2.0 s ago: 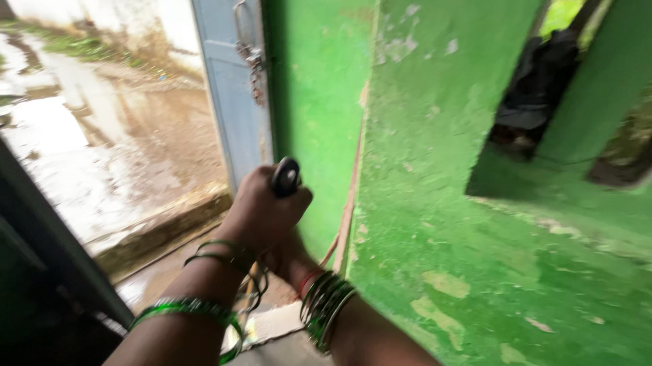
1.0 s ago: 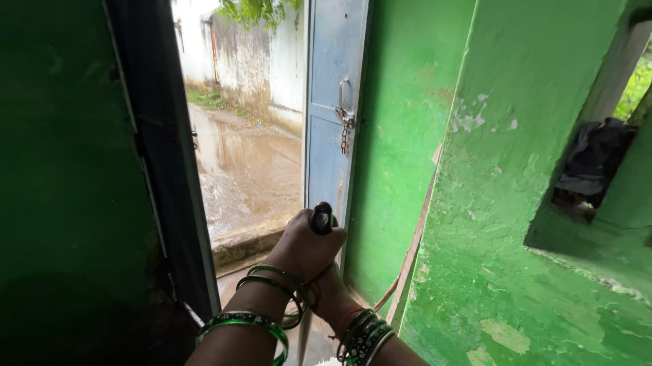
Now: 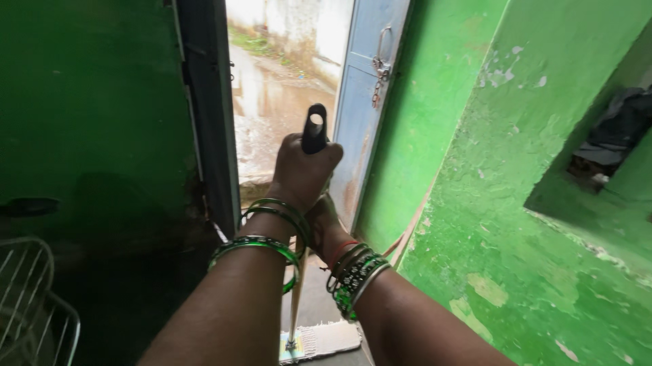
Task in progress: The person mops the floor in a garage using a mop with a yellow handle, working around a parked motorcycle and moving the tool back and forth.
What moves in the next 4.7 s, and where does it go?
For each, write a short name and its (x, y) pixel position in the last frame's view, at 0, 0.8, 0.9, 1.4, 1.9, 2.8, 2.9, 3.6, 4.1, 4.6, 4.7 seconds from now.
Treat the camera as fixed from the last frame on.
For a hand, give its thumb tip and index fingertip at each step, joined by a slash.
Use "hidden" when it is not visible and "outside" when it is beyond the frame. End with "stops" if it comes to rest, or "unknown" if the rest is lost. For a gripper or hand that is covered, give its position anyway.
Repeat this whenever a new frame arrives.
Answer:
flat mop with yellow handle: (302, 254) (320, 273) (324, 277) (338, 309) outside (426, 341) (394, 316) (380, 276) (397, 343) outside outside
left hand: (337, 149)/(330, 162) (348, 156)/(341, 170) (359, 165)/(352, 177) (384, 231)/(364, 231) (458, 303)/(421, 283) (544, 206)/(501, 196) (489, 222)/(453, 220) (448, 244)/(427, 243) (487, 321)/(463, 313) outside outside
right hand: (305, 185)/(294, 183) (287, 217)/(293, 222) (301, 208)/(298, 207) (315, 248)/(306, 238) (365, 276)/(343, 271) (374, 248)/(379, 226) (353, 249)/(357, 228) (363, 244)/(345, 236) (380, 284)/(352, 277) outside outside

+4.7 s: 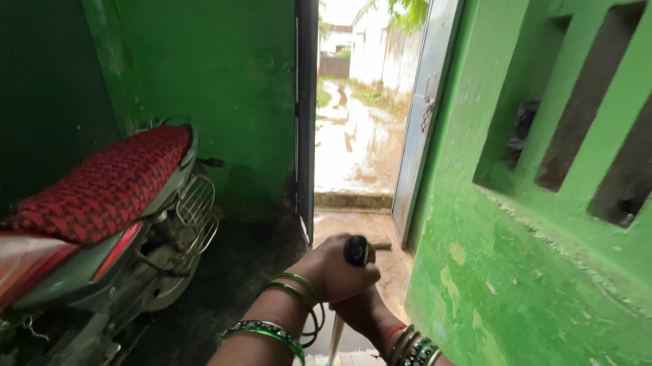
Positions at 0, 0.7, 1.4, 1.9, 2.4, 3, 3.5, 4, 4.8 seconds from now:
flat mop with yellow handle: (339, 320) (347, 234) (323, 160) (281, 143) (271, 117) (255, 136) (248, 131) (237, 125) (247, 97)
left hand: (376, 268)/(367, 257) (373, 184)/(364, 195) (349, 121)/(340, 127) (307, 109)/(298, 111) (292, 91)/(285, 92) (266, 111)/(261, 112) (250, 99)/(248, 102) (232, 94)/(231, 97) (252, 62)/(249, 66)
right hand: (328, 292)/(327, 286) (329, 226)/(334, 213) (310, 155)/(319, 148) (281, 126)/(285, 118) (269, 104)/(272, 98) (250, 130)/(250, 131) (233, 123)/(235, 124) (220, 116)/(219, 117) (235, 82)/(237, 88)

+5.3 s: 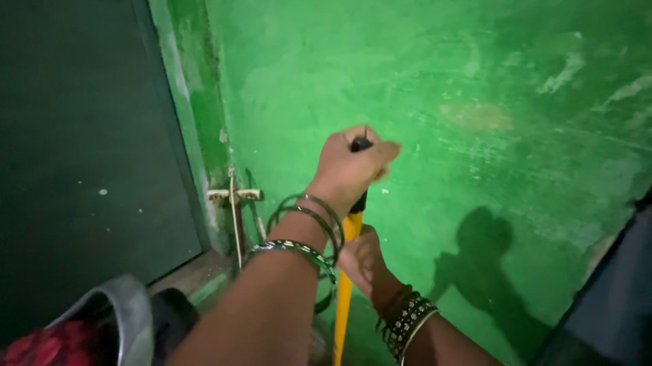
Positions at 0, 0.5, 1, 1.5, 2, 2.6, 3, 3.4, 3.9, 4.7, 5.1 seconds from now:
flat mop with yellow handle: (347, 264) (353, 272) (351, 297) (338, 337) (322, 333) (334, 297) (341, 289) (334, 309) (312, 359) outside outside
left hand: (394, 150)/(380, 160) (381, 160)/(370, 173) (396, 201)/(381, 221) (392, 191)/(374, 225) (386, 138)/(361, 174) (362, 180)/(350, 199) (350, 165)/(343, 181) (341, 167)/(329, 185) (326, 242)/(321, 267) outside outside
right hand: (330, 235)/(335, 245) (337, 246)/(339, 256) (340, 268)/(337, 278) (347, 266)/(335, 274) (322, 257)/(314, 254) (326, 252)/(325, 255) (325, 248)/(326, 255) (319, 253)/(320, 264) (296, 310)/(302, 311) outside outside/(255, 342)

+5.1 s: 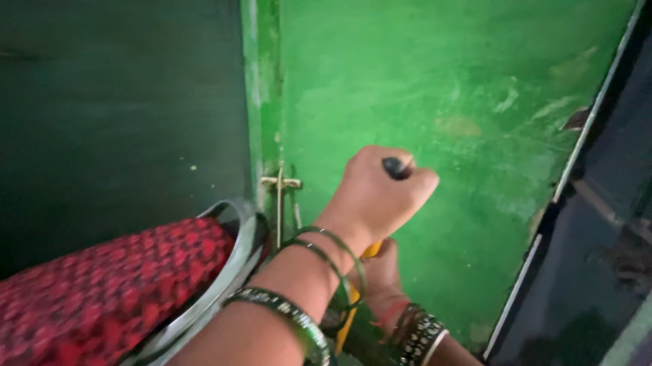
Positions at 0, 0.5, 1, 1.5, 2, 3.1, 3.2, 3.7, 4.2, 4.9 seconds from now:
flat mop with yellow handle: (359, 290) (389, 256) (357, 245) (361, 286) (370, 363) outside outside (425, 343) (397, 293) (387, 291)
left hand: (427, 175)/(402, 197) (422, 183)/(416, 193) (361, 153)/(359, 168) (377, 196)/(369, 209) (412, 244)/(399, 263) (590, 343)/outside (565, 306)/(525, 342) (564, 226)/(516, 256) (446, 236)/(426, 244) (414, 215)/(406, 235)
right hand: (337, 247)/(346, 236) (375, 230)/(371, 230) (338, 216)/(335, 221) (337, 251)/(338, 252) (344, 302)/(348, 295) outside outside (399, 295)/(404, 273) (377, 271)/(380, 263) (363, 293)/(370, 283)

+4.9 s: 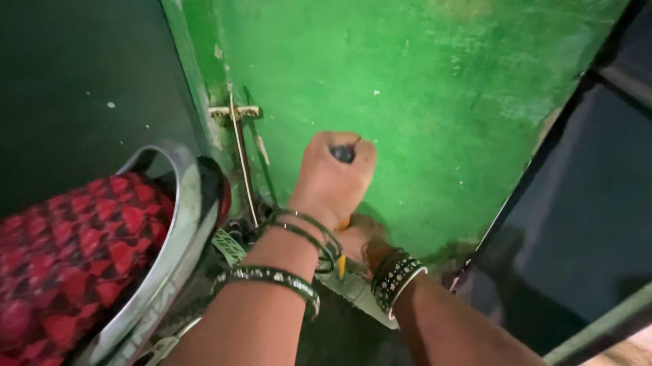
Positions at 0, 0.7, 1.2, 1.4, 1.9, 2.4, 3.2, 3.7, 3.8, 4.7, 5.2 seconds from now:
flat mop with yellow handle: (343, 239) (338, 349) outside outside (343, 350) (303, 289) (330, 238) (322, 242) (321, 235) (333, 209) (313, 211)
left hand: (371, 146)/(360, 176) (415, 267)/(397, 285) (454, 344)/(421, 357) (486, 244)/(457, 271) (509, 167)/(474, 233) (357, 109)/(336, 158) (379, 141)/(363, 164) (349, 117)/(341, 145) (345, 114)/(333, 131) (417, 41)/(391, 86) (325, 102)/(313, 114)
right hand: (320, 235)/(329, 221) (316, 307)/(326, 285) (352, 353)/(350, 329) (362, 329)/(353, 309) (359, 249)/(337, 245) (328, 203)/(300, 207) (322, 173)/(318, 173) (297, 178)/(298, 179) (295, 179)/(296, 181) (323, 140)/(333, 133) (289, 168)/(300, 167)

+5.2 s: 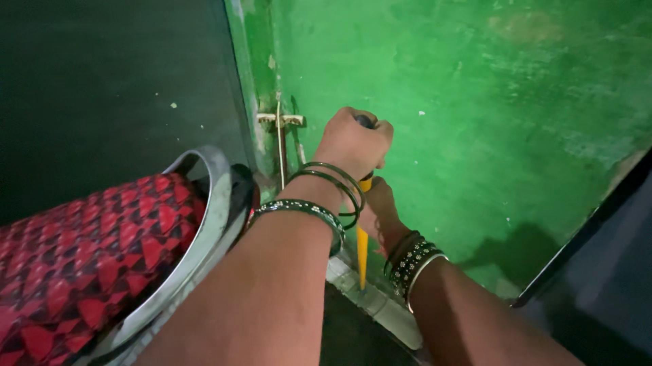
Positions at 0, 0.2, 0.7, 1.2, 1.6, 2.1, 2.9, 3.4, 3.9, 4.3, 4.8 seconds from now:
flat mop with yellow handle: (364, 224) (364, 225) (375, 217) (395, 204) (357, 212) (341, 207) (354, 211) (353, 209) (354, 267) (343, 317) (314, 351)
left hand: (388, 128)/(376, 137) (384, 131)/(366, 132) (421, 72)/(405, 104) (456, 82)/(433, 113) (375, 112)/(364, 126) (346, 117)/(337, 138) (377, 107)/(366, 126) (363, 106)/(354, 117) (367, 178)/(351, 181) (369, 224)/(354, 229) (346, 272)/(326, 299)
right hand: (343, 185)/(351, 185) (341, 188)/(349, 190) (358, 177)/(363, 182) (390, 152)/(389, 158) (336, 180)/(343, 181) (323, 179)/(329, 184) (340, 178)/(343, 177) (333, 177)/(338, 182) (330, 229)/(343, 224) (340, 253)/(351, 239) (300, 288)/(315, 275)

